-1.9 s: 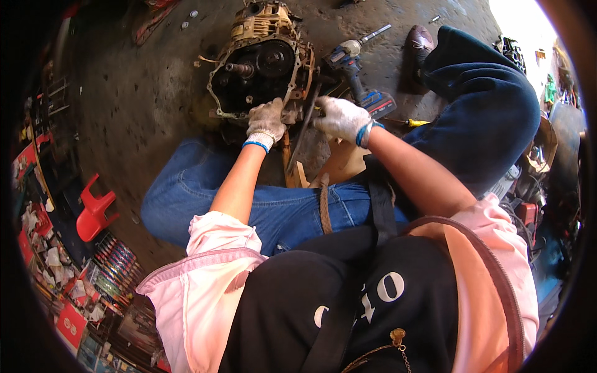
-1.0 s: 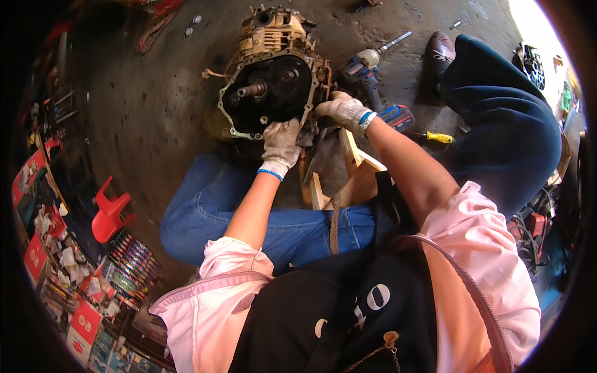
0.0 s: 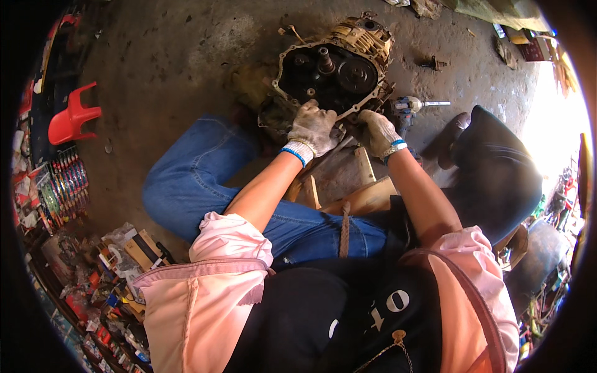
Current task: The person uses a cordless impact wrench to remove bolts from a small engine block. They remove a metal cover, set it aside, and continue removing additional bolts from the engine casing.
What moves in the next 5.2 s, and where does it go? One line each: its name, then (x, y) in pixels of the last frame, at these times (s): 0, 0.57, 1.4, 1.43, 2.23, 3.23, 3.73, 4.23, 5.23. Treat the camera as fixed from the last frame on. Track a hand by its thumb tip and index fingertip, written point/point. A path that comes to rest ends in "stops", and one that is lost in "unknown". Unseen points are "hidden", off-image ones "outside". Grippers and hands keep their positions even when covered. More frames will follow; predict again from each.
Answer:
left hand: (332, 137)/(327, 121) (339, 137)/(336, 116) (285, 129)/(293, 110) (286, 126)/(293, 106) (305, 99)/(298, 106) (310, 102)/(296, 111) (311, 101)/(298, 109) (311, 102)/(298, 108) (320, 105)/(311, 110)
right hand: (356, 118)/(351, 114) (360, 119)/(352, 116) (354, 118)/(349, 115) (355, 116)/(350, 113) (351, 123)/(347, 121) (381, 152)/(378, 142) (383, 154)/(377, 145) (378, 153)/(373, 145) (366, 79)/(372, 71)

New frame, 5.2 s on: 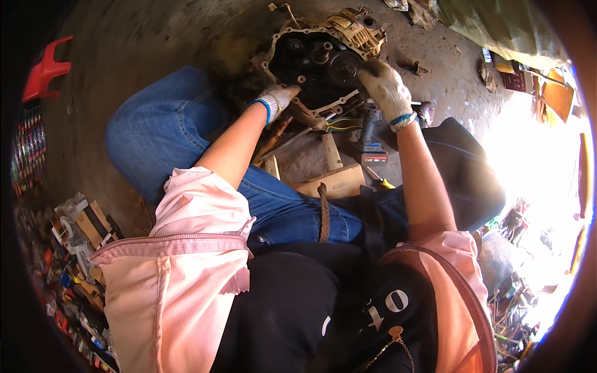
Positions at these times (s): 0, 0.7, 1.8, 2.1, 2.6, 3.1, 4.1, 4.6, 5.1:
small engine block with open crankcase: (319, 62) (314, 62) (319, 67) (313, 72) (323, 63) (326, 59) (323, 63) stops
blue cordless impact wrench: (370, 123) (370, 123) (376, 115) (372, 114) (435, 123) (396, 116) (367, 91) (366, 81) (371, 76)
left hand: (301, 87)/(289, 90) (314, 100)/(318, 109) (314, 109)/(318, 118) (307, 116)/(308, 125) (319, 101)/(316, 107) (297, 79)/(302, 88) (288, 73)/(279, 72) (290, 74)/(281, 73) (291, 75)/(283, 75)
right hand: (358, 70)/(363, 65) (317, 48)/(320, 39) (361, 131)/(374, 127) (356, 126)/(381, 119) (417, 130)/(415, 129) (386, 145)/(382, 132) (365, 122)/(361, 113) (375, 112)/(360, 96) (374, 107)/(369, 94)

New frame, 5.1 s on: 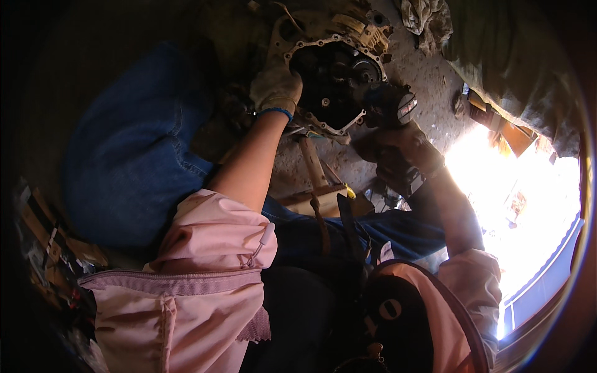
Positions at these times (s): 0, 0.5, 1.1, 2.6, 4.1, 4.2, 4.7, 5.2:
small engine block with open crankcase: (333, 72) (334, 74) (334, 74) (307, 61) (301, 58) (301, 59) (309, 59) (317, 71)
blue cordless impact wrench: (390, 114) (384, 115) (374, 111) (411, 167) (398, 147) (397, 147) (391, 138) (379, 126)
left hand: (291, 72)/(279, 67) (293, 73)/(280, 63) (295, 73)/(278, 64) (278, 72)/(252, 69) (277, 91)/(262, 92) (278, 91)/(263, 93) (277, 81)/(257, 78) (289, 89)/(271, 84)
right hand: (379, 140)/(374, 122) (379, 136)/(383, 125) (370, 132)/(376, 124) (395, 181)/(396, 172) (381, 160)/(377, 148) (380, 161)/(375, 152) (375, 154)/(371, 152) (364, 148)/(361, 143)

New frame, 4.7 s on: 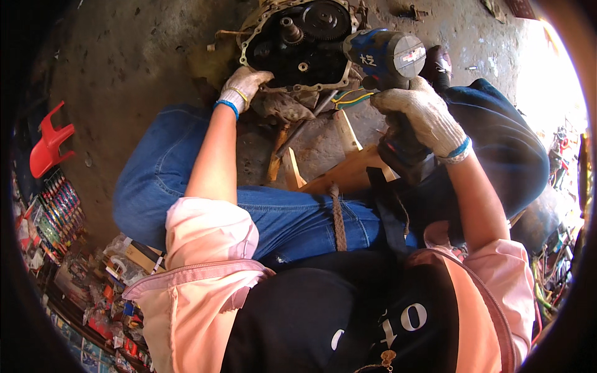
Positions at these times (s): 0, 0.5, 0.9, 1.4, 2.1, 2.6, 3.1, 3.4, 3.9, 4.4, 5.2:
small engine block with open crankcase: (298, 39) (313, 45) (317, 44) (320, 42) (325, 42) (313, 35) (303, 32) stops
blue cordless impact wrench: (392, 69) (372, 62) (365, 65) (364, 57) (361, 52) (371, 83) (392, 125) (379, 166) (367, 160) (411, 92) (444, 84)
left hand: (272, 75)/(261, 81) (286, 75)/(274, 79) (285, 73)/(277, 78) (285, 73)/(280, 79) (286, 70)/(275, 71) (279, 67)/(266, 68) (266, 61)/(233, 60) (254, 60)/(285, 55) (263, 75)/(286, 74) (280, 62)/(301, 54) (251, 56)/(266, 47)
right hand: (377, 96)/(380, 97) (371, 96)/(373, 93) (370, 94)/(382, 90) (390, 89)/(391, 72) (385, 75)/(382, 63) (374, 113)/(379, 100) (381, 143)/(381, 98) (374, 161)/(367, 116) (366, 155)/(359, 118) (385, 112)/(392, 81) (420, 98)/(415, 79)

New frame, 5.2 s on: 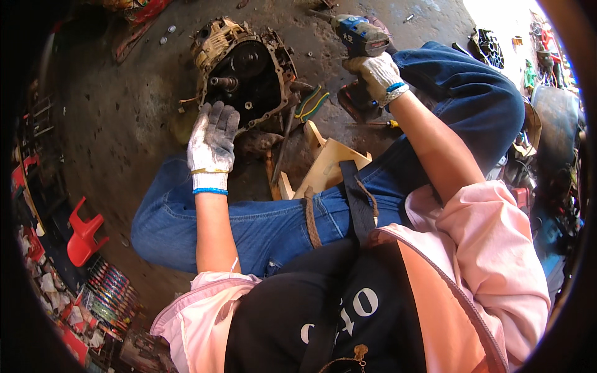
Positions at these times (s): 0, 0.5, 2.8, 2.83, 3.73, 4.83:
blue cordless impact wrench: (362, 47) (344, 57) (336, 91) (335, 91) (332, 102) (332, 102)
left hand: (199, 115)/(210, 103) (203, 120)/(213, 105) (218, 120)/(215, 114) (218, 121)/(215, 114) (292, 153)/(287, 139) (292, 154)/(287, 149)
right hand: (361, 73)/(345, 60) (342, 82)/(336, 73) (341, 95)/(343, 90) (336, 92)/(338, 87) (307, 96)/(302, 91) (308, 98)/(315, 90)

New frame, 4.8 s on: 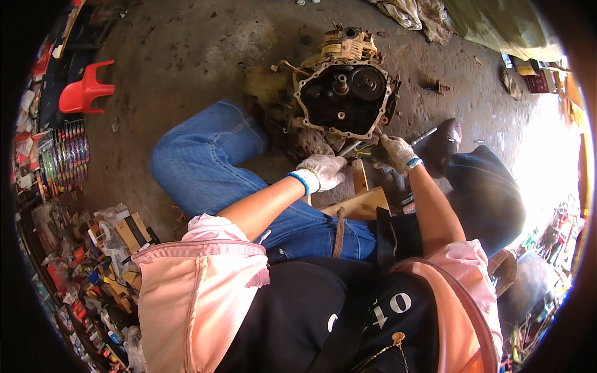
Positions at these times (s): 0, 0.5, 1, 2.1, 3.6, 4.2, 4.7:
blue cordless impact wrench: (388, 160) (388, 160) (388, 160) (388, 160) (393, 161) (396, 166) (454, 115)
left hand: (340, 176)/(337, 169) (338, 178)/(336, 163) (341, 178)/(341, 162) (337, 173)/(336, 158) (337, 172)/(340, 153) (291, 100)/(297, 81) (307, 136)/(310, 121)
right hand: (377, 143)/(384, 141) (369, 151)/(371, 141) (374, 134)/(371, 136) (376, 130)/(374, 140) (388, 175)/(400, 168) (389, 177)/(405, 166) (438, 125)/(437, 113)

